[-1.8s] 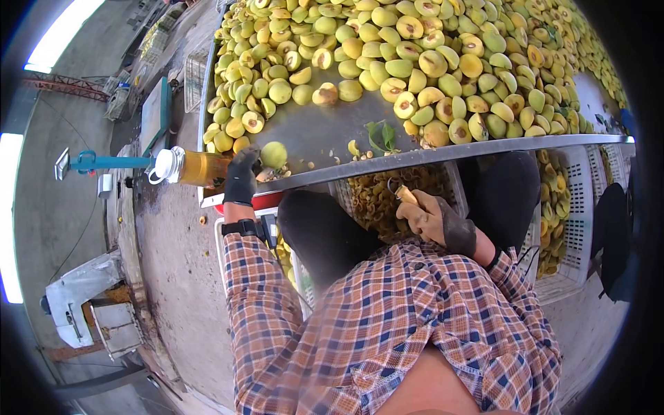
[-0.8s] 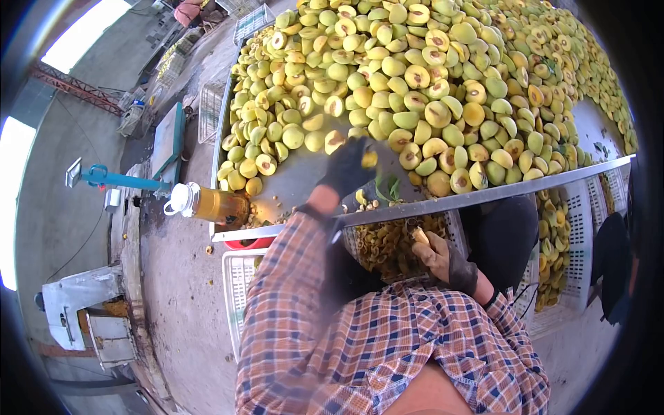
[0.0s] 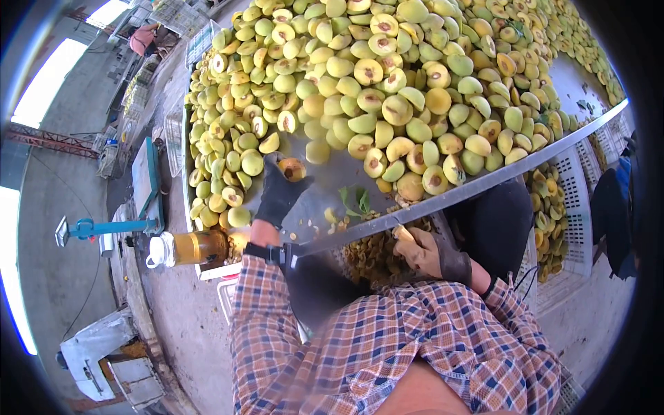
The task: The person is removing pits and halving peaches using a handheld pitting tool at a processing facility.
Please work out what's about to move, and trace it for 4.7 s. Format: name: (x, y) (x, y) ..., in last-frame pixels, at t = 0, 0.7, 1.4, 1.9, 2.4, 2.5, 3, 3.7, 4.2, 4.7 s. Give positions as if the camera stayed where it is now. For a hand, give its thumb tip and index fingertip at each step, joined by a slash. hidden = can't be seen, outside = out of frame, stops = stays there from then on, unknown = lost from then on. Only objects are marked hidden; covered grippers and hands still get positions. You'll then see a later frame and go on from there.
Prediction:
wooden-handled pitting tool: (402, 233) (380, 236) (369, 260) (395, 265) (409, 274) (410, 268) (421, 265) (426, 262) (418, 259) (440, 268)
reddish-yellow peach half: (292, 169) (363, 225) (356, 225) (366, 264) (380, 285) (388, 294) (385, 288) (315, 320) hidden hidden
left hand: (311, 176)/(285, 157) (349, 225)/(363, 202) (331, 214)/(359, 208) (362, 265)/(362, 247) (378, 285)/(387, 271) (381, 291)/(393, 282) (381, 286)/(391, 276) (307, 325)/(311, 301) (268, 369)/(267, 365) (302, 232)/(306, 216)
right hand: (400, 246)/(399, 251) (379, 251)/(376, 262) (382, 282)/(380, 288) (403, 274)/(401, 261) (419, 284)/(411, 275) (422, 278)/(412, 268) (423, 276)/(420, 265) (424, 268)/(420, 264) (419, 267)/(415, 262) (446, 282)/(431, 279)

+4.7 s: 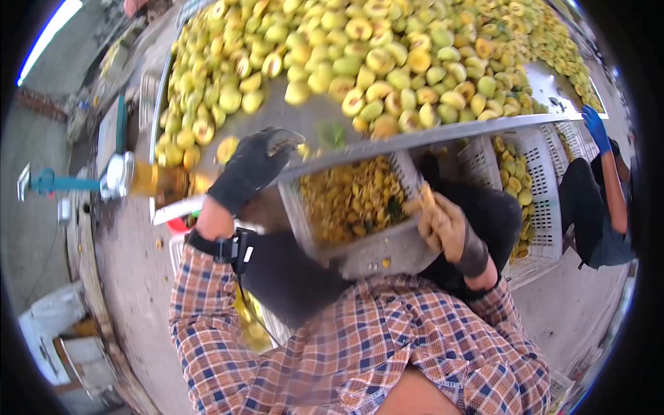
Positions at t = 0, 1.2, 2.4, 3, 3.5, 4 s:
wooden-handled pitting tool: (425, 194) outside outside (305, 3) outside (319, 26)
left hand: (291, 149)/(295, 137) (225, 0)/outside (231, 24)/(232, 20) (275, 34)/(277, 19) (285, 61)/(283, 29) (280, 57)/(269, 40)
right hand: (434, 205)/(416, 209) outside outside (314, 7)/(308, 6) outside (349, 25)/(322, 20)

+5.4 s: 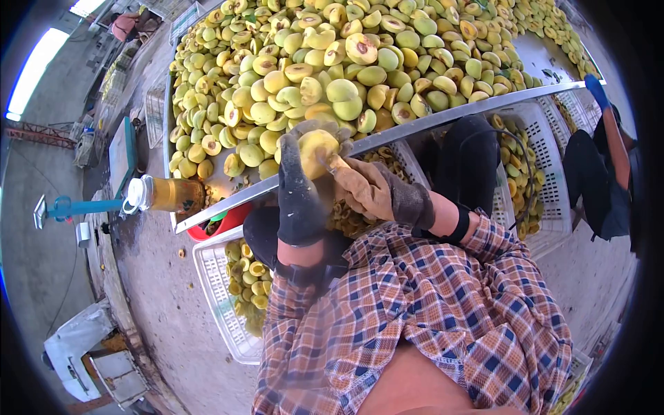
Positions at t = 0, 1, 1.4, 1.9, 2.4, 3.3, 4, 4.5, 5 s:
wooden-handled pitting tool: (336, 164) (364, 170) (373, 166) (349, 166) (342, 159) (351, 181) (345, 190) (355, 176) (333, 157)
yellow-green peach half: hidden hidden (292, 147) (306, 142) (329, 149) (339, 165) (302, 163) hidden hidden
left hand: (285, 140)/(315, 124) (223, 247)/(219, 240) (289, 140)/(282, 128) (317, 140)/(307, 131) (303, 136)/(326, 125) (324, 149)/(340, 147) (291, 149)/(289, 139) (291, 154)/(278, 140) (305, 156)/(298, 136)
right hand: (338, 175)/(332, 187) (369, 179)/(368, 177) (379, 177)/(371, 180) (353, 172)/(348, 186) (348, 172)/(349, 168) (353, 191)/(353, 191) (351, 196)/(346, 198) (359, 182)/(357, 186) (342, 168)/(338, 169)

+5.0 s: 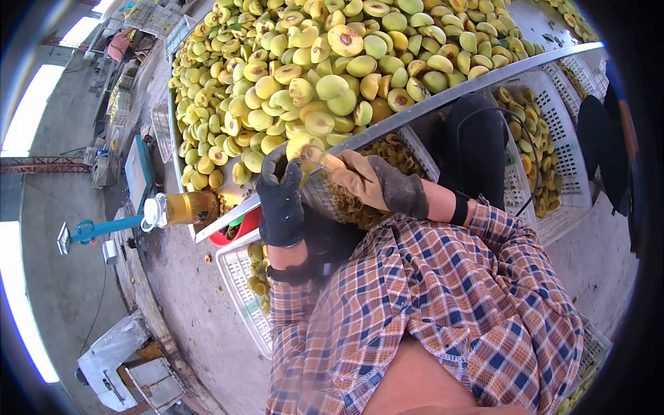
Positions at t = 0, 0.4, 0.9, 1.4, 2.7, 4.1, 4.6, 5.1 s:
wooden-handled pitting tool: (327, 160) (335, 162) (337, 170) (341, 171) (359, 177) (322, 175) (332, 177) (333, 201)
yellow-green peach half: (304, 149) (319, 159) (318, 166) (320, 159) hidden hidden hidden hidden
green-skinned peach half: (242, 172) (242, 172) (242, 172) (242, 172) (238, 167) (303, 168) (308, 169) (315, 174)
left hand: (299, 163)/(291, 143) (307, 171)/(318, 147) (301, 177)/(315, 155) (305, 161)/(320, 144) (246, 170)/(233, 160) (272, 166)/(297, 144) (280, 164)/(308, 149) (273, 159)/(300, 160)
right hand: (336, 171)/(335, 170) (345, 175)/(348, 177) (348, 181)/(351, 176) (347, 178)/(351, 193) (366, 183)/(358, 185) (329, 193)/(326, 177) (334, 187)/(333, 184) (339, 204)/(342, 221)

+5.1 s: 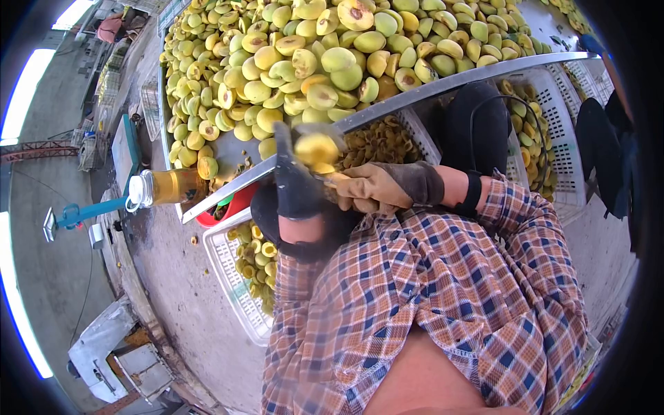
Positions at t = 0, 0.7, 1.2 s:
wooden-handled pitting tool: (334, 179) (348, 152) (345, 156)
left hand: (271, 131)/(302, 133) (272, 152)/(250, 149) (253, 143)/(243, 140)
right hand: (341, 183)/(342, 202) (356, 167)/(353, 172) (348, 170)/(341, 171)

